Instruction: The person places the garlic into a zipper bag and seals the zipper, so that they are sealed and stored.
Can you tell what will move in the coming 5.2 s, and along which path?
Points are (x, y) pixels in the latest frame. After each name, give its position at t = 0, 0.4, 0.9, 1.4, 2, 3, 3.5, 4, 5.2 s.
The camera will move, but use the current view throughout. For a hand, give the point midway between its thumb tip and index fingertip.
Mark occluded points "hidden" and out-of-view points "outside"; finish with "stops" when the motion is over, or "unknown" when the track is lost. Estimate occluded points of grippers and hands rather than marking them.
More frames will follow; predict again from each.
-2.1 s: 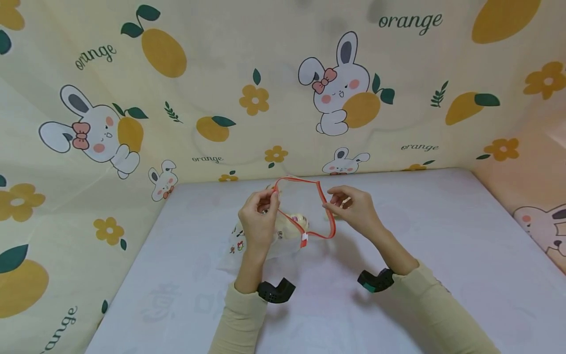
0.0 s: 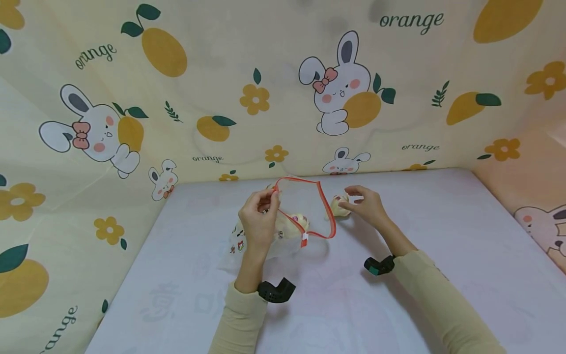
garlic bulb with purple marks: (341, 205) (340, 205) (340, 205) (340, 205) (340, 205) (340, 202) (340, 200) (339, 197) (344, 191)

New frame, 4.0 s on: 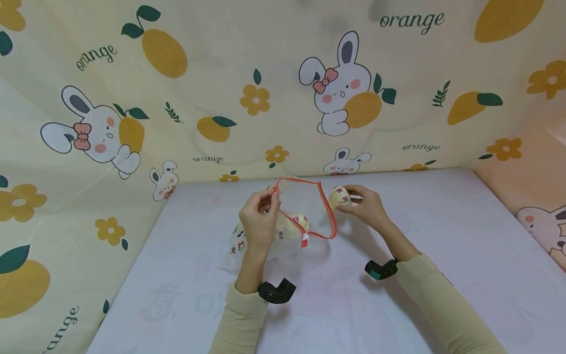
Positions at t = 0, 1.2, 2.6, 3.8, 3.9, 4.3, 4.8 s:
garlic bulb with purple marks: (340, 198) (344, 191) (345, 191) (316, 200) (314, 199) (309, 202) (305, 201)
right hand: (345, 197) (352, 192) (351, 191) (322, 202) (320, 203) (315, 204) (310, 204)

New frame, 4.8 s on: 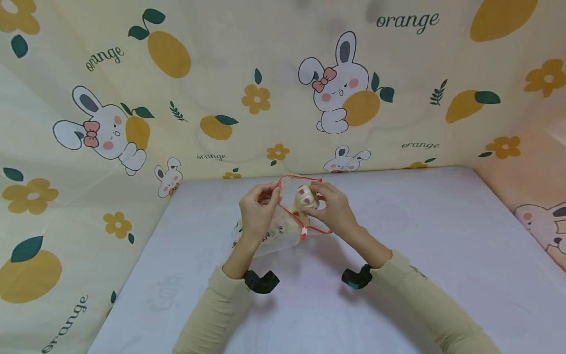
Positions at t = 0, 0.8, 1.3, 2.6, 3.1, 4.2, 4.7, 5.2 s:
garlic bulb with purple marks: (304, 198) (298, 200) (290, 201) hidden hidden hidden hidden hidden
left hand: (284, 187) (284, 188) (283, 188) (287, 192) (293, 195) (316, 207) (327, 214) (335, 219)
right hand: (309, 200) (306, 204) (314, 206) (340, 225) (339, 227) (342, 221) (343, 219) (343, 216)

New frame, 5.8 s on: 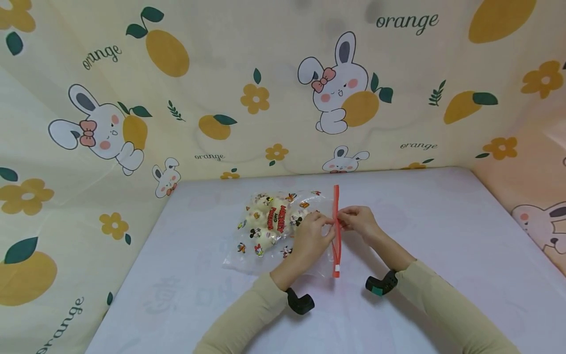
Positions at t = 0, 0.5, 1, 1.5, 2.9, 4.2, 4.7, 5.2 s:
left hand: (339, 226) (340, 230) (338, 247) (336, 269) (348, 281) (354, 272) stops
right hand: (342, 214) (344, 219) (349, 232) (346, 258) (348, 270) stops

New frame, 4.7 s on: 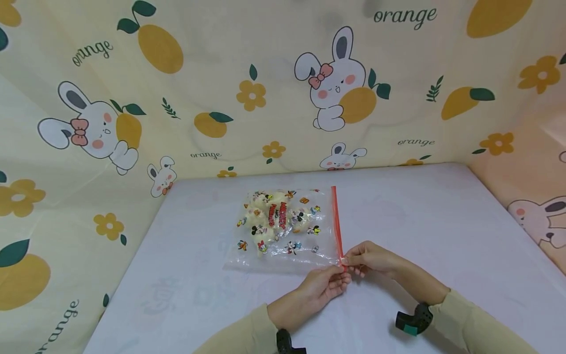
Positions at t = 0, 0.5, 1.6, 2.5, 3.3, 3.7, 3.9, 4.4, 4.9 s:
right hand: (348, 266) (347, 266) (346, 262) (345, 255) (345, 249) (343, 245) (343, 243) (343, 240) (342, 237)

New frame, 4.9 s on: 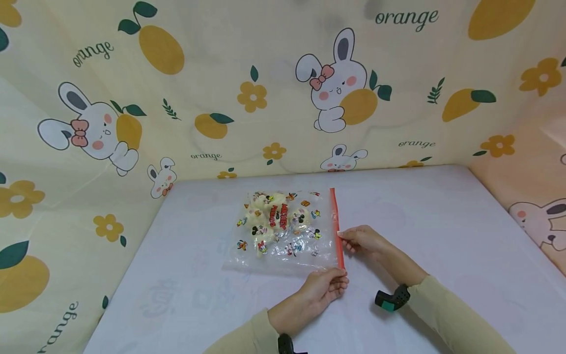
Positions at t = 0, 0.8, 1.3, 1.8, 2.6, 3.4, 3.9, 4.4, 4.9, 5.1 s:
right hand: (342, 238) (343, 229) (342, 223) (343, 220) (342, 217) (341, 214) (341, 212) (342, 209) stops

